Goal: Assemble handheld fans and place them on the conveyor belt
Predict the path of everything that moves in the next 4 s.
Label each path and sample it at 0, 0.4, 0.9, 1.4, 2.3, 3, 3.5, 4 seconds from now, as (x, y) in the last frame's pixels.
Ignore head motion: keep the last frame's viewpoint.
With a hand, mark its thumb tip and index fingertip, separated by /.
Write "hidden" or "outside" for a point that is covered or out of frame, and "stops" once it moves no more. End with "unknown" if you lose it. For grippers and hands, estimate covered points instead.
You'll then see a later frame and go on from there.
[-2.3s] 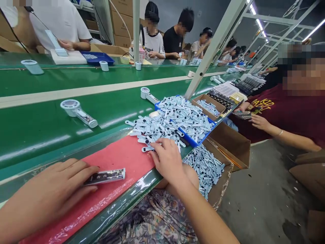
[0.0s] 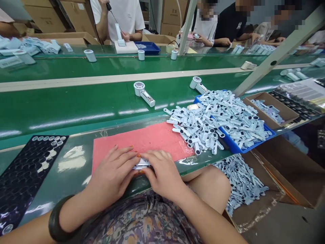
light blue handheld fan body: (138, 165) (139, 166) (138, 158) (135, 153) (139, 158) (118, 98) (118, 91) (118, 91)
light blue fan handle cover plate: (142, 163) (141, 164) (140, 159) (141, 152) (141, 159) hidden hidden hidden
left hand: (134, 169)/(141, 160) (134, 169)/(141, 161) (134, 161)/(139, 154) (137, 156)/(140, 150) (133, 158)/(138, 153) (114, 91)/(119, 97) (145, 106)/(159, 105) (159, 95)/(166, 94)
right hand: (144, 168)/(140, 157) (143, 169)/(140, 155) (142, 165)/(146, 146) (150, 159)/(148, 146) (154, 161)/(150, 154) (154, 159)/(150, 152) stops

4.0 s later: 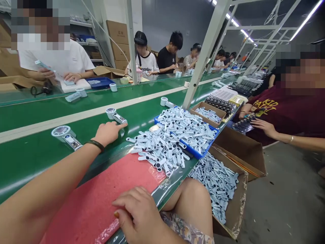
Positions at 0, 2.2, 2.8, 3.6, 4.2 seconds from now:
small light blue cover plate: hidden (184, 147) (233, 105) hidden hidden
left hand: (120, 129)/(127, 126) (147, 133)/(148, 131) (148, 136)/(149, 133) (143, 131)/(144, 132) (139, 128)/(145, 132)
right hand: (117, 214)/(112, 208) (190, 153)/(187, 147) (235, 110)/(235, 106) (184, 159)/(180, 155) (156, 159)/(153, 156)

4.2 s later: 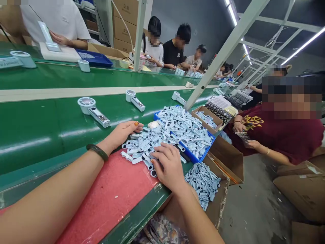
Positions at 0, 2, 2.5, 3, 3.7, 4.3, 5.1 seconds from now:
handful of light blue cover plates: hidden hidden (207, 187) (153, 175) (122, 167) stops
right hand: (154, 159)/(151, 156) (179, 185)/(180, 180) (202, 176)/(201, 178) (157, 160)/(156, 153) (147, 150)/(145, 141) (145, 153)/(150, 140) (145, 160)/(144, 141)

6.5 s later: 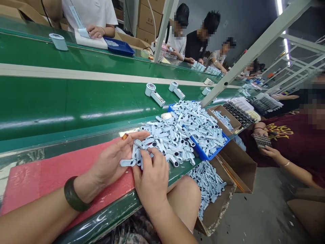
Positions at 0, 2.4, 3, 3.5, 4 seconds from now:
handful of light blue cover plates: hidden (189, 190) (240, 198) (133, 144) (132, 144)
right hand: (136, 162)/(140, 151) (184, 190)/(186, 187) (242, 179)/(238, 180) (130, 132)/(132, 129) (154, 128)/(143, 126)

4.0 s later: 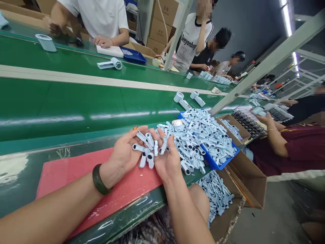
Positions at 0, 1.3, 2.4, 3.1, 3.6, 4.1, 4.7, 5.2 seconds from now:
handful of light blue cover plates: (149, 147) (153, 154) (149, 152) hidden hidden hidden hidden hidden
handful of light blue cover plates: hidden hidden hidden hidden hidden (204, 189) (203, 197) (195, 189)
left hand: (140, 129)/(146, 129) (140, 128)/(151, 130) (143, 129)/(146, 125) (144, 129)/(150, 129) (161, 156)/(168, 151) (156, 140)/(153, 132) (158, 142)/(155, 134) (158, 146)/(156, 140)
right hand: (171, 134)/(158, 131) (177, 141)/(172, 130) (137, 170)/(138, 162) (184, 132)/(186, 129) (230, 185)/(226, 182) (197, 188)/(204, 185) (199, 193)/(199, 190) unknown

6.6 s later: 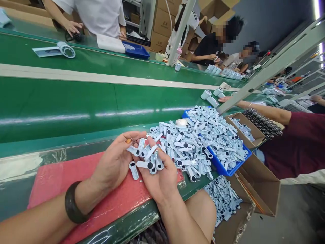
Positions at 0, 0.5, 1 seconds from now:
handful of light blue cover plates: (146, 158) (143, 165) (129, 179)
left hand: (135, 140)/(139, 135) (134, 138)/(141, 134) (128, 135)/(132, 129)
right hand: (158, 149)/(149, 137) (162, 148)/(149, 137) (111, 189)/(122, 160)

